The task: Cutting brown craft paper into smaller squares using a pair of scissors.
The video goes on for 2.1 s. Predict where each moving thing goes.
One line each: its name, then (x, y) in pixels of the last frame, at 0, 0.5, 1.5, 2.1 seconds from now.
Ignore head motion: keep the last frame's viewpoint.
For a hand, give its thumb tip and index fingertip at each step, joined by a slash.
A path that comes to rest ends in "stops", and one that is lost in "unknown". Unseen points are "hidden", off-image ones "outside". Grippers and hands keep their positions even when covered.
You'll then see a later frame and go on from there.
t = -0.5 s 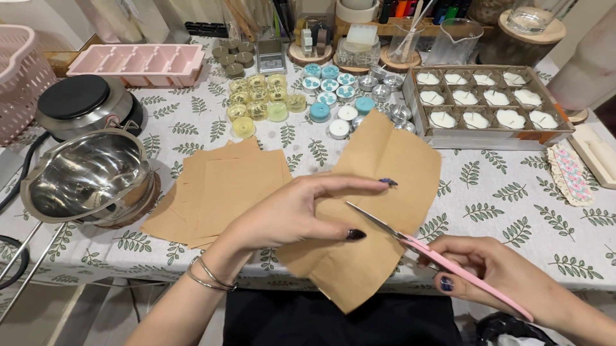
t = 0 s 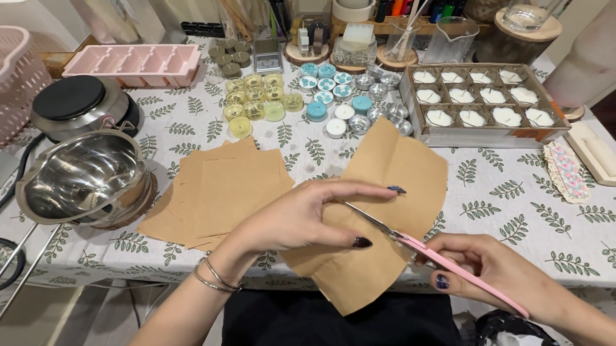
pink-handled scissors: (430, 254) (425, 253) (420, 255) (416, 254)
left hand: (359, 246)/(394, 197) (362, 249)/(396, 201) (350, 238)/(383, 194) (350, 237)/(386, 191)
right hand: (426, 283)/(419, 263) (421, 280)/(412, 262) (426, 283)/(409, 270) (422, 280)/(408, 267)

